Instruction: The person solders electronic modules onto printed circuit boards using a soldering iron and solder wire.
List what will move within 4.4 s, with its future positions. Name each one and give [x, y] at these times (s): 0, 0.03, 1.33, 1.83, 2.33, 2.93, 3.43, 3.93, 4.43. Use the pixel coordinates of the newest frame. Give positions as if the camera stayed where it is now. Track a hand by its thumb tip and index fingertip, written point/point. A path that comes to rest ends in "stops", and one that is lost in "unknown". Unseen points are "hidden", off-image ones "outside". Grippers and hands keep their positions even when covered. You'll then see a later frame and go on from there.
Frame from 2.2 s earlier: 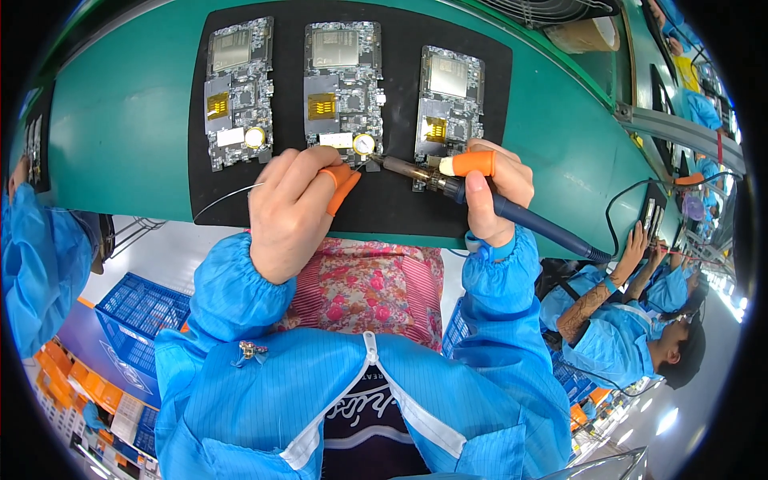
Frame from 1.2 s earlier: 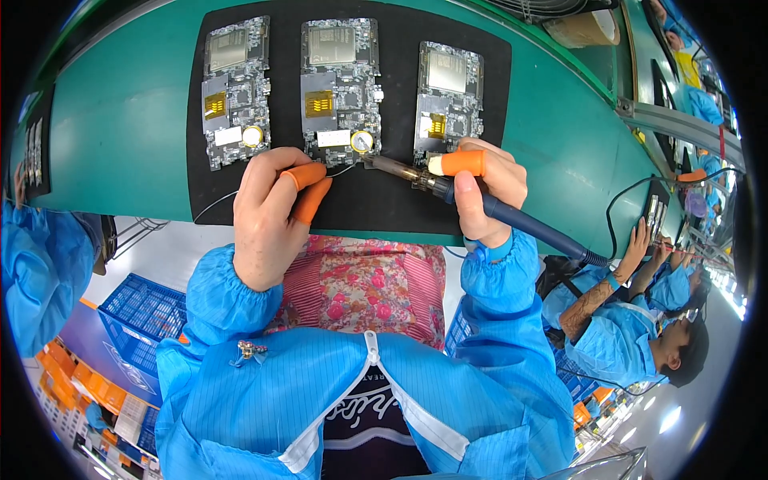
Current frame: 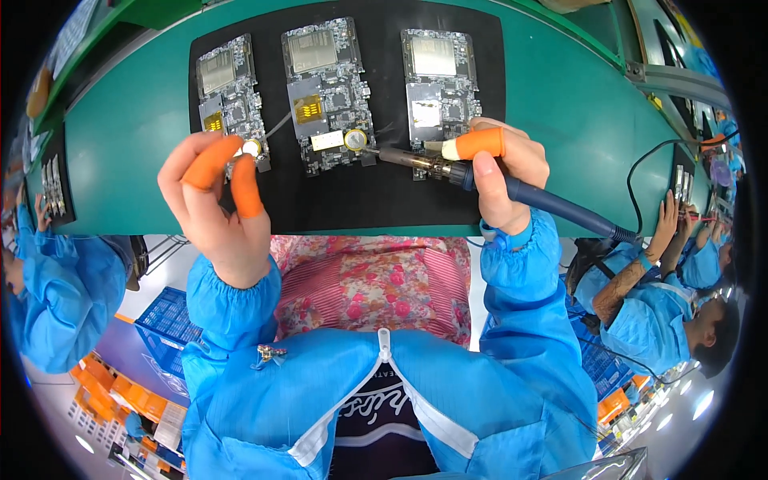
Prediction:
blue-handled soldering iron: [494, 184] [494, 184] [535, 172] [561, 198] [556, 200] [553, 201] [564, 200] [550, 206] [549, 205]
thin solder wire: [266, 138] [262, 142] [296, 158] [403, 196] [399, 190] [381, 185] [387, 186] [384, 187] [342, 183]
left hand: [257, 157]/[251, 144] [260, 156]/[253, 145] [293, 169]/[278, 155] [401, 203]/[400, 192] [401, 197]/[397, 187] [409, 188]/[409, 180] [392, 189]/[388, 177] [395, 191]/[400, 179] [411, 183]/[417, 173]
right hand: [470, 156]/[462, 145] [470, 156]/[462, 145] [541, 155]/[519, 140] [571, 183]/[548, 166] [549, 183]/[536, 169] [550, 186]/[533, 173] [566, 183]/[548, 167] [540, 186]/[527, 175] [537, 184]/[527, 174]

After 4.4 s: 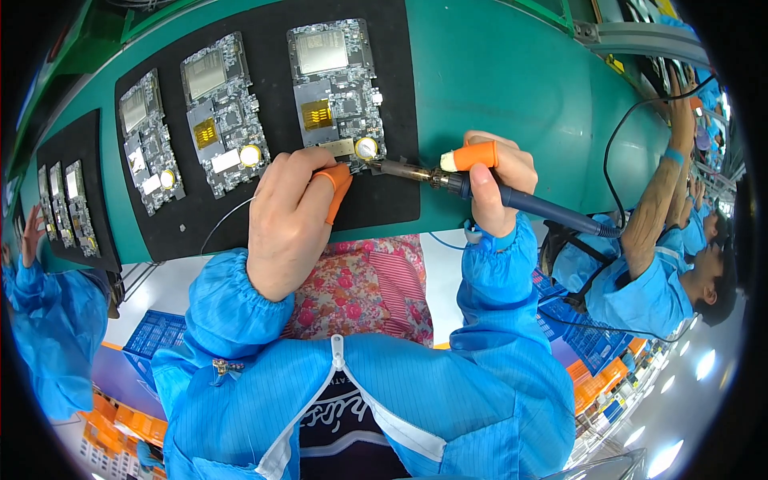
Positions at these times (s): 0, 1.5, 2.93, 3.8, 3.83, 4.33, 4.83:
blue-handled soldering iron: [486, 191] [603, 243] [567, 211] [534, 184] [533, 184] [472, 193] [381, 200]
thin solder wire: [258, 197] hidden hidden hidden hidden [165, 213] [227, 216]
black mat with three circuit boards: [252, 125] [499, 120] [649, 156] stops
black mat with three circuit boards: [72, 198] [72, 198] [100, 167] [243, 131] [252, 127] [319, 111] [319, 111]
left hand: [332, 186]/[332, 175] [387, 170]/[369, 122] [71, 225]/[59, 222] [161, 222]/[130, 212] [167, 222]/[135, 210] [174, 219]/[156, 195] [218, 222]/[206, 215]
right hand: [468, 169]/[458, 159] [613, 235]/[618, 205] [593, 181]/[560, 165] [534, 147]/[520, 129] [538, 149]/[523, 131] [460, 162]/[443, 146] [349, 171]/[347, 160]

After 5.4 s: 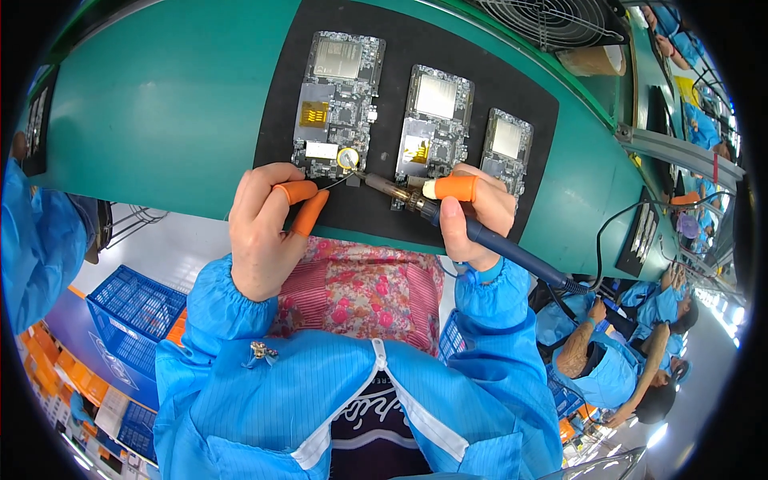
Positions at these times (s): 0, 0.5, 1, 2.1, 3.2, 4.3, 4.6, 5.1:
blue-handled soldering iron: [462, 224] [459, 223] [459, 222] [451, 222] [530, 237] [517, 246] [517, 245] [523, 248]
thin solder wire: [320, 190] [333, 182] [303, 190] [324, 185] [387, 208] [404, 212] [409, 209] [380, 210]
left hand: [314, 198]/[306, 190] [331, 190]/[322, 184] [310, 195]/[301, 169] [314, 193]/[305, 180] [366, 212]/[374, 198] [389, 222]/[391, 214] [392, 217]/[400, 206] [362, 213]/[369, 198]
right hand: [440, 198]/[442, 190] [439, 196]/[440, 188] [440, 196]/[440, 187] [427, 200]/[430, 189] [533, 219]/[520, 202] [508, 226]/[503, 215] [509, 225]/[505, 215] [515, 230]/[509, 219]

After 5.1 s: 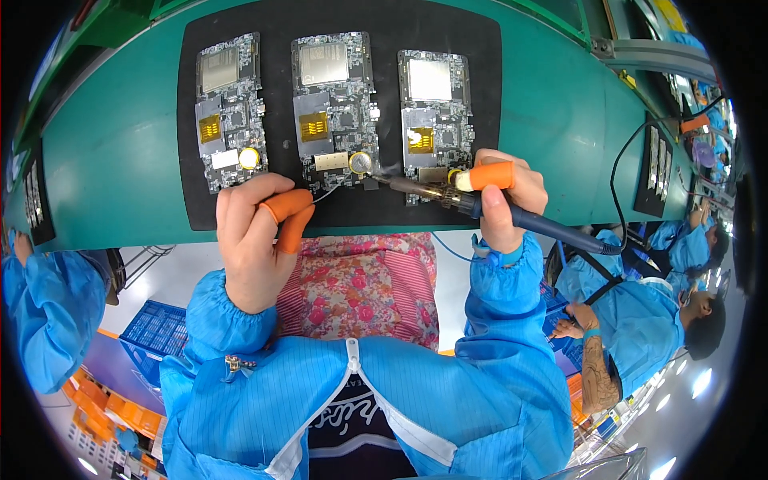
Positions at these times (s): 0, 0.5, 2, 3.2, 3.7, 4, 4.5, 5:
blue-handled soldering iron: [494, 210] [477, 215] [540, 170] [482, 203] [468, 207] [467, 206] [478, 207] [465, 212]
thin solder wire: [314, 202] [329, 203] [300, 189] [313, 205] [317, 205] [325, 196] [296, 204] [313, 205]
left hand: [300, 208]/[294, 193] [324, 211]/[313, 199] [334, 203]/[333, 175] [303, 218]/[291, 212] [305, 217]/[293, 214] [313, 210]/[306, 206] [303, 205]/[290, 185] [303, 214]/[296, 203]
right hand: [478, 190]/[470, 177] [461, 194]/[454, 179] [565, 162]/[539, 144] [468, 185]/[456, 175] [449, 184]/[439, 176] [449, 189]/[442, 178] [461, 186]/[449, 178] [451, 197]/[441, 181]

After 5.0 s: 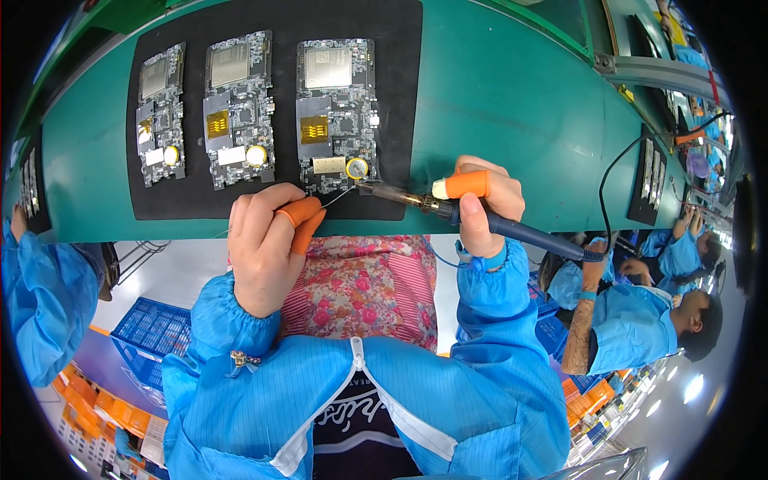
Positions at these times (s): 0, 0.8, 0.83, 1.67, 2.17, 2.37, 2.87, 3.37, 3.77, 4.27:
blue-handled soldering iron: [475, 217] [473, 217] [472, 217] [538, 232] [597, 282] [603, 293] [608, 261] [589, 202] [578, 238] [555, 221]
thin solder wire: [325, 205] [343, 191] [342, 191] hidden hidden hidden hidden hidden hidden hidden
black mat with three circuit boards: [263, 109] [263, 109] [263, 109] [277, 103] [485, 116] [566, 141] [606, 153] stops
black mat with three circuit boards: [32, 185] [32, 185] [32, 185] [32, 185] [32, 185] [32, 185] [32, 185] [80, 151] [104, 149] [249, 131]
left hand: [314, 214]/[309, 203] [336, 202]/[336, 185] [334, 202]/[335, 186] [158, 212]/[134, 183] [346, 182]/[328, 122] [481, 180]/[475, 125] [458, 157]/[453, 97] [66, 204]/[51, 209] [84, 207]/[64, 198] [199, 201]/[147, 185]
right hand: [465, 203]/[452, 186] [454, 199]/[446, 185] [455, 199]/[446, 185] [543, 216]/[524, 194] [611, 278]/[607, 251] [617, 300]/[626, 274] [615, 265]/[625, 257] [621, 221]/[603, 206] [594, 225]/[590, 196] [570, 210]/[546, 184]

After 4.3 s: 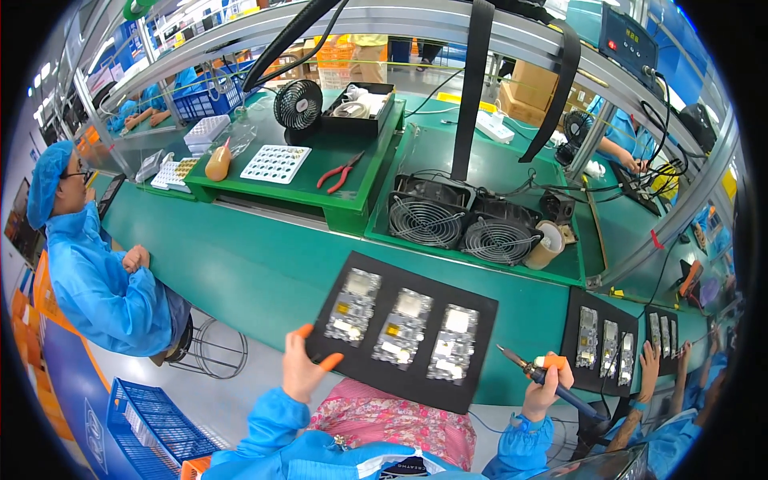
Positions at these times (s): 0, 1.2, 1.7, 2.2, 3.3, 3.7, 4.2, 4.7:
blue-handled soldering iron: [547, 379] [484, 364] [461, 370] [455, 371] [455, 370] [450, 371] [450, 371] [477, 373]
black mat with three circuit boards: [403, 329] [439, 332] stops
left hand: [338, 357]/[310, 328] [360, 357]/[359, 351] [366, 369]/[364, 362] [368, 368]/[365, 362] [365, 369]/[365, 362] [365, 369]/[365, 360] [373, 366]/[373, 357] [362, 364]/[359, 349]
right hand: [553, 369]/[541, 363] [472, 350]/[468, 348] [447, 358]/[446, 355] [441, 360]/[440, 356] [443, 358]/[442, 354] [437, 361]/[436, 356] [437, 360]/[436, 356] [470, 362]/[466, 358]

